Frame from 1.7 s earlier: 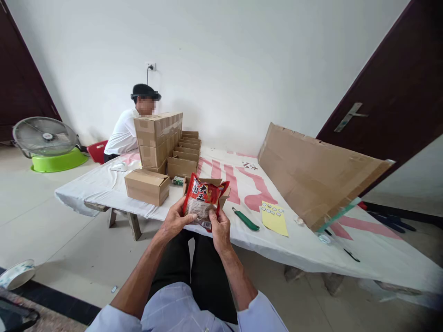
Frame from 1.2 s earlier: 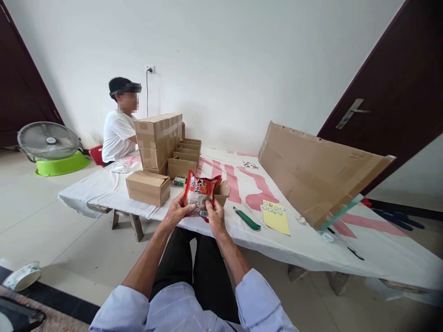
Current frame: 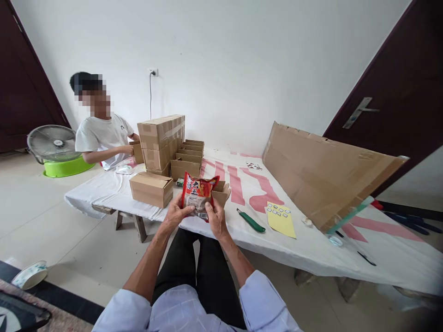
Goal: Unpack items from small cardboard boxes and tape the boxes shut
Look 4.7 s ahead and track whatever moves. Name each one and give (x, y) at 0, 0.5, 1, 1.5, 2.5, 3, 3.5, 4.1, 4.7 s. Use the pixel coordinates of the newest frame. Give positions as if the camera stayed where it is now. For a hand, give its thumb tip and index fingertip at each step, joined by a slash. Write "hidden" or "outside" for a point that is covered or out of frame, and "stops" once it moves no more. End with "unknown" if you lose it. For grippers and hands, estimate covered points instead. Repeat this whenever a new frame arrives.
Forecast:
red snack bag: (198, 196) (163, 196) (162, 188) (168, 195) (208, 219) stops
small open cardboard box: (219, 194) (206, 197) (215, 200) (218, 202) (221, 191) (223, 191) (224, 190) (224, 189) hidden
left hand: (196, 207)/(192, 194) (163, 206)/(156, 197) (165, 199)/(157, 192) (169, 206)/(162, 200) (197, 218)/(203, 215) (190, 192)/(186, 192) (189, 180)/(183, 181) unknown
right hand: (207, 201)/(203, 196) (217, 196)/(216, 199) (223, 202)/(224, 199) (248, 197)/(246, 184) (227, 204)/(238, 187) unknown

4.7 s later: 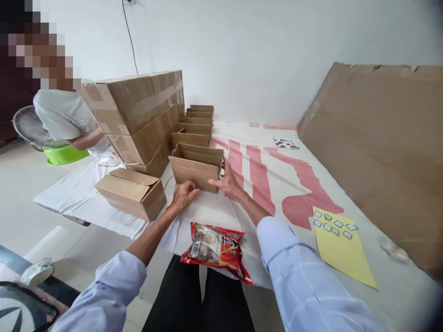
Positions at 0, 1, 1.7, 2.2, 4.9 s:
red snack bag: (217, 250) (214, 254) (194, 181) (191, 176) (178, 181)
left hand: (197, 190)/(194, 191) (202, 243)/(201, 225) (182, 183)/(180, 170) (194, 185)/(186, 180) (177, 269)/(176, 267)

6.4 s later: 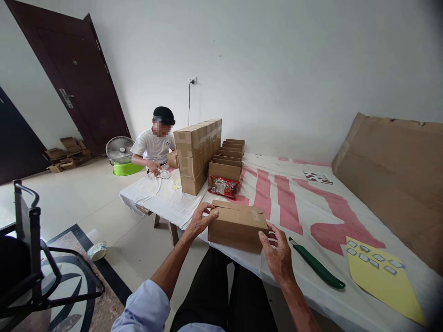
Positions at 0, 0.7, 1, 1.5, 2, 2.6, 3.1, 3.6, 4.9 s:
green utility knife: (317, 266) (317, 266) (317, 266) (303, 255) (304, 233) (265, 208) (306, 230) (295, 257) (295, 257)
right hand: (261, 230)/(264, 223) (261, 230)/(264, 223) (267, 232)/(269, 226) (306, 264)/(306, 259) (309, 239)/(302, 235) (261, 209)/(261, 214) (306, 233)/(306, 232) (261, 215)/(254, 203) (267, 201)/(267, 208)

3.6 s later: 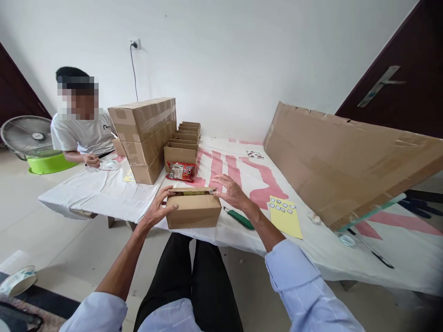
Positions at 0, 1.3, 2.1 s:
left hand: (176, 205)/(177, 197) (179, 200)/(177, 199) (178, 196)/(170, 189)
right hand: (214, 191)/(208, 181) (217, 178)/(218, 184) (251, 181)/(242, 190)

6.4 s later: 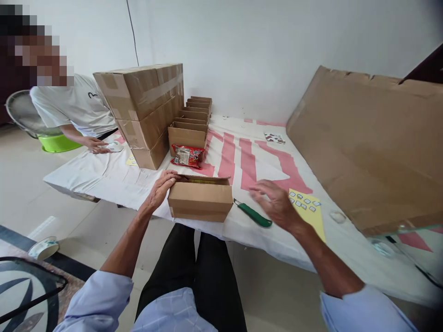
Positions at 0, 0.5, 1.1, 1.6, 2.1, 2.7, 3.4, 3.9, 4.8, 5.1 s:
small taped cardboard box: (200, 198) (201, 198) (198, 199) (202, 199) (204, 198) (231, 188) stops
yellow snack box: (203, 182) (203, 182) (203, 182) (196, 200) (196, 200) (258, 164) (163, 191) (164, 195) (162, 178) (160, 175)
left hand: (174, 178)/(180, 181) (186, 200)/(185, 176) (169, 194)/(177, 172) (177, 195)/(181, 172) (186, 220)/(180, 179) (209, 197)/(213, 162) (155, 194)/(155, 178) (157, 201)/(153, 187) (150, 189)/(147, 168) (145, 189)/(140, 164)
right hand: (253, 192)/(249, 190) (224, 220)/(218, 227) (214, 209)/(217, 215) (219, 200)/(223, 188) (217, 196)/(214, 190) (277, 167)/(279, 149) (196, 189)/(200, 167) (184, 194)/(188, 179) (184, 185)/(194, 164) (184, 185)/(194, 162)

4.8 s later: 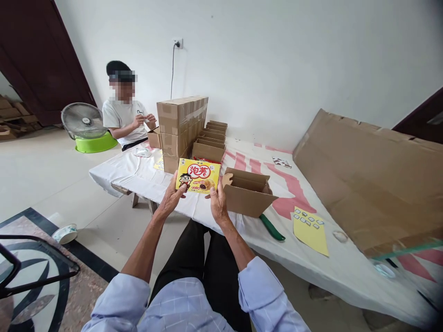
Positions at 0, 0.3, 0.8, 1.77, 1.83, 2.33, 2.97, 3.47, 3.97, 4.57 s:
small taped cardboard box: (247, 194) (247, 194) (247, 194) (236, 189) (236, 189) (233, 192) (205, 169) (204, 169) (204, 167) (205, 165)
yellow snack box: (198, 176) (198, 173) (195, 206) (211, 214) (210, 215) (208, 216) (219, 214) stops
left hand: (187, 184)/(182, 169) (186, 182)/(181, 165) (188, 214)/(186, 202) (202, 216)/(201, 207) (202, 216)/(202, 207) (202, 217)/(202, 207) (200, 211)/(206, 201) (211, 189)/(205, 191) unknown
right hand: (211, 185)/(217, 172) (212, 184)/(219, 170) (210, 216)/(213, 202) (246, 206)/(241, 198) (246, 207)/(240, 199) (248, 212)/(234, 208) (214, 179)/(208, 176) (242, 190)/(237, 186) (222, 221)/(226, 215) (222, 220)/(225, 216)

